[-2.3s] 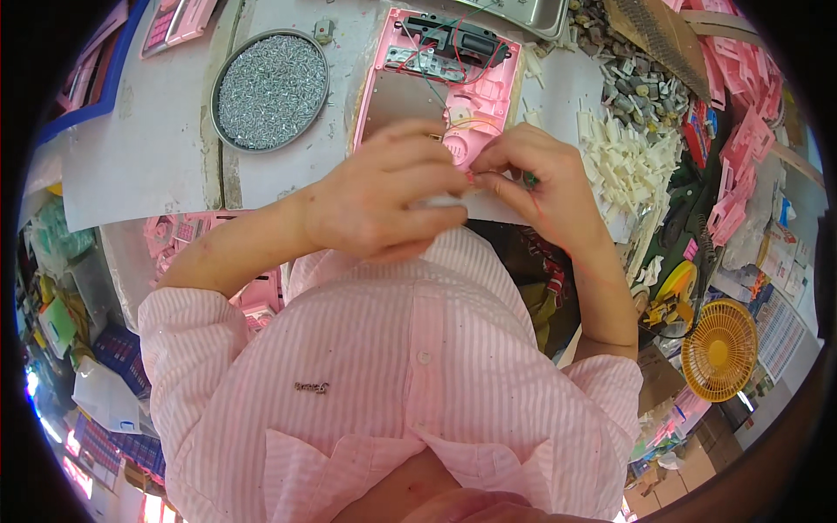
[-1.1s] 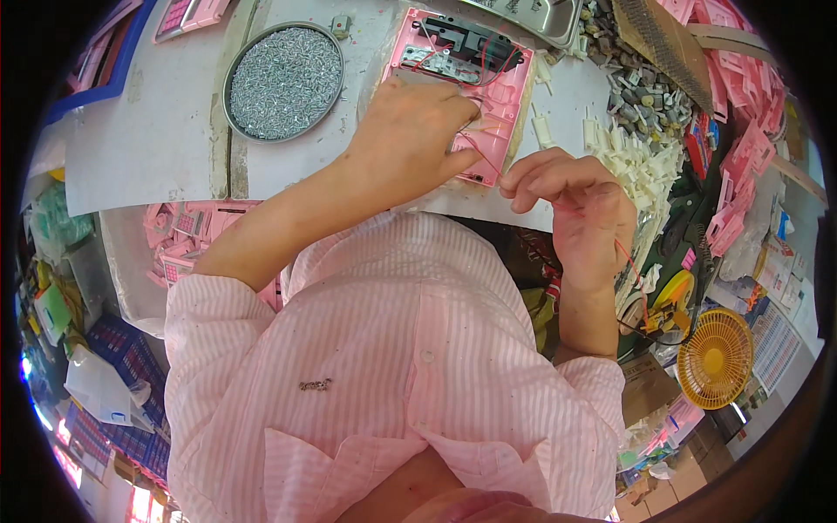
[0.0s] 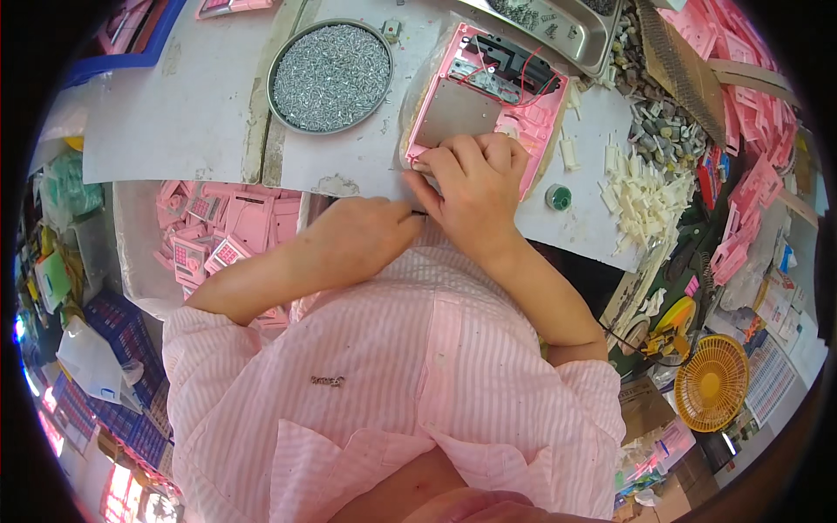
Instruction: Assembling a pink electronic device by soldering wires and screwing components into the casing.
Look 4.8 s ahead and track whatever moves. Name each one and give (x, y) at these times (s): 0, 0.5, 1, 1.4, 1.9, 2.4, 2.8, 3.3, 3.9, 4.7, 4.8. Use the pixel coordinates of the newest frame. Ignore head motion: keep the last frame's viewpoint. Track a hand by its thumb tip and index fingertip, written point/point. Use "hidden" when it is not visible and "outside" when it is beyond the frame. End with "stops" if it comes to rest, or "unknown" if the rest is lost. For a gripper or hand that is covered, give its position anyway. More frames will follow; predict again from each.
white plastic latch: hidden hidden hidden hidden hidden hidden hidden (620, 161) (558, 187) (626, 185) (613, 172)
small metal spring: hidden hidden hidden hidden hidden hidden hidden hidden (532, 169) (616, 164) (594, 151)
long red and green wire pair: (421, 216) (419, 181) (413, 193) (437, 178) (421, 206) (420, 207) (436, 196) (446, 221) stops
left hand: (396, 240)/(399, 231) (419, 178)/(426, 164) (419, 186)/(425, 172) (437, 170)/(444, 156) (427, 182)/(432, 169) (425, 181)/(430, 168) (426, 165)/(436, 151) (568, 25)/(559, 18) (501, 159)/(516, 174) (519, 150)/(505, 133) (520, 150)/(510, 136)
right hand: (421, 175)/(429, 160) (663, 22)/(662, 16) unknown

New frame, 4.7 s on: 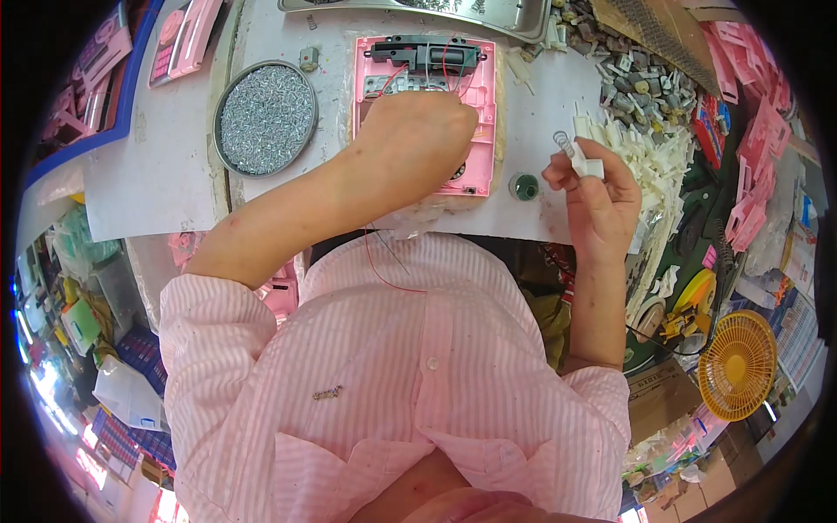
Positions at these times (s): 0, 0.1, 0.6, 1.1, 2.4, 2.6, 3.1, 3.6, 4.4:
white plastic latch: (585, 162) (567, 150) (473, 134) (458, 120) (465, 131) stops
small metal spring: (562, 140) (536, 130) (444, 130) hidden (439, 130) stops
small silver motor: hidden hidden hidden hidden (639, 170) (643, 153) (639, 185) (539, 185) (499, 199)
left hand: (467, 144)/(449, 130) (465, 145)/(451, 133) (432, 174)/(432, 164) (430, 169)/(438, 150) (623, 113)/(636, 104) (634, 19)/(642, 11) (627, 15)/(626, 5) (557, 96)/(556, 89) (470, 218)/(474, 175)
right hand: (581, 182)/(571, 138) (564, 169)/(568, 133) (497, 147)/(490, 124) (484, 150)/(478, 121) (637, 174)/(636, 145) (638, 165)/(638, 131) (628, 200)/(638, 164) (537, 203)/(536, 174) (500, 223)/(490, 171)

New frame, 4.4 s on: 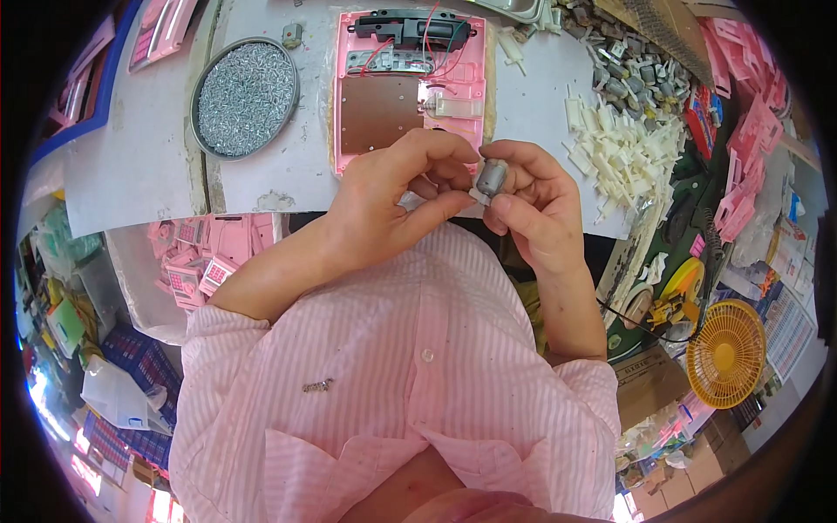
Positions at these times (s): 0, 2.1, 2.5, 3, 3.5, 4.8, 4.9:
small silver motor: (490, 178) (463, 70) stops
left hand: (459, 198)/(465, 153) (392, 81)/(389, 69) (424, 56)/(423, 43) (380, 77)/(374, 61) (449, 85)/(455, 79) (446, 72)/(439, 67) (447, 73)/(438, 68)
right hand: (492, 203)/(481, 149) (467, 81)/(471, 56) (440, 82)/(443, 63) (462, 93)/(464, 84) (491, 98)/(495, 85) (535, 148)/(564, 133) (527, 145)/(554, 129)

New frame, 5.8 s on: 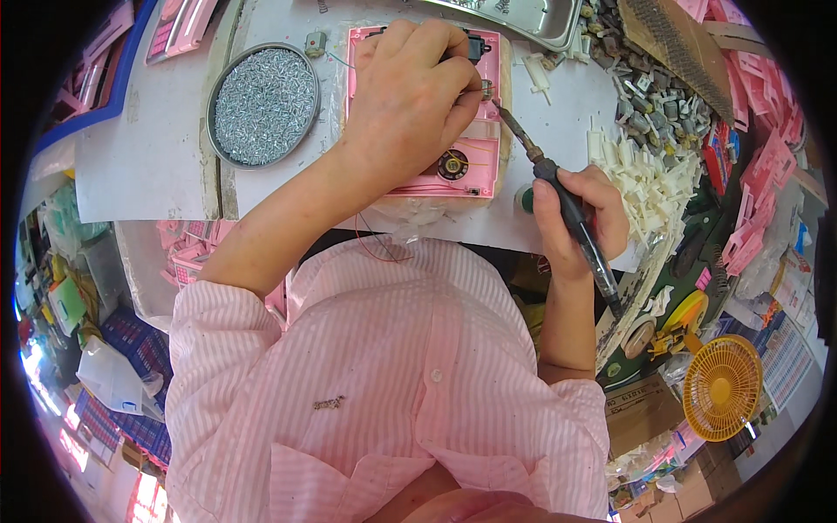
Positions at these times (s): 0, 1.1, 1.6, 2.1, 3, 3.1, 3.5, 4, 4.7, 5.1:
black soldering iron: (568, 207) (584, 199) (567, 188) (572, 201) (602, 161) (567, 114) (507, 87) (577, 166) (547, 158) (552, 161)
left hand: (472, 95)/(467, 91) (480, 89)/(469, 83) (482, 90)/(479, 81) (481, 86)/(476, 78) (432, 69)/(432, 69) (437, 82)/(435, 80) (430, 97)/(426, 91) (427, 82)/(411, 69) (421, 70)/(409, 67) (424, 71)/(408, 69)
right hand: (530, 180)/(564, 173) (545, 167)/(578, 161) (526, 158)/(556, 149) (534, 172)/(568, 165) (564, 137)/(593, 113) (521, 109)/(553, 69) (451, 80)/(466, 26) (533, 142)/(564, 117) (495, 139)/(516, 115) (509, 151)/(518, 124)

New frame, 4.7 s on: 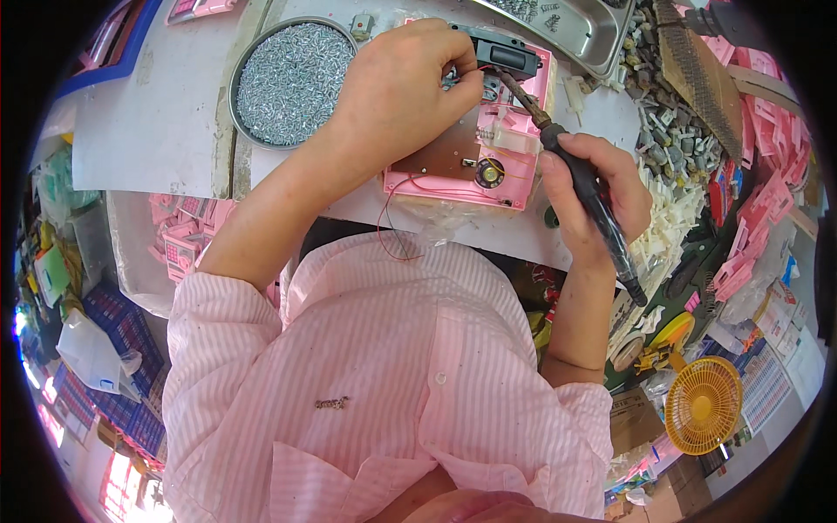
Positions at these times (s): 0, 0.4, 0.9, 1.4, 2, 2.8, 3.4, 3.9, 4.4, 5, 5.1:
black soldering iron: (585, 182) (589, 185) (585, 174) (594, 188) (623, 208) (641, 225) (642, 251) (602, 267) (591, 260) (631, 275) (637, 278)
left hand: (472, 74)/(459, 68) (475, 75)/(457, 70) (477, 75)/(459, 72) (477, 73)/(460, 71) (475, 73)/(457, 72) (510, 109)/(505, 97) (488, 162)/(506, 152) (488, 170)/(496, 162) (492, 164)/(498, 155) (482, 180)/(495, 168) (478, 184)/(494, 173)
right hand: (537, 155)/(563, 137) (548, 168)/(565, 146) (543, 147)/(557, 127) (551, 162)/(568, 141) (587, 180)/(613, 167) (611, 195)/(637, 186) (615, 219)/(644, 210) (574, 247)/(590, 232) (561, 243)/(577, 228) (611, 258)/(627, 244) (620, 259)/(636, 246)

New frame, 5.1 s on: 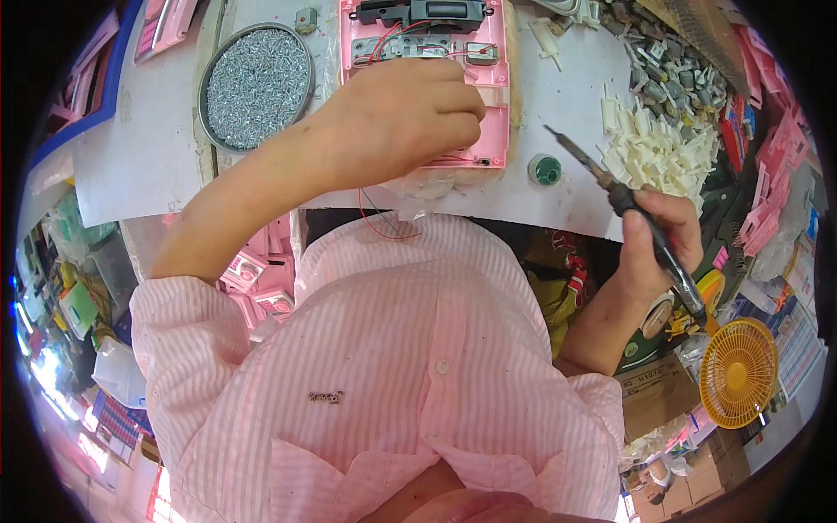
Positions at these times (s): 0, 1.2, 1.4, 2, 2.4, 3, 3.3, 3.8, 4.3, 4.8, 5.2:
black soldering iron: (649, 231) (598, 207) (594, 204) (619, 221) (596, 212) (617, 230) (723, 333) (737, 308) (748, 263) stops
left hand: (452, 149)/(466, 134) (465, 119)/(467, 110) (465, 119)/(467, 110) (452, 125)/(465, 115) (447, 135)/(461, 122) (445, 135)/(451, 123) (429, 134)/(438, 123) (431, 120)/(452, 110) (440, 140)/(462, 106) (463, 61)/(473, 48) (424, 63)/(419, 51)
right hand: (625, 211)/(643, 195) (558, 189)/(572, 168) (553, 189)/(567, 168) (584, 201)/(599, 181) (558, 197)/(574, 175) (578, 206)/(595, 185) (728, 320)/(730, 321) (742, 293)/(741, 292) (547, 199)/(560, 178) (498, 152)/(513, 119) (487, 51)/(513, 53)

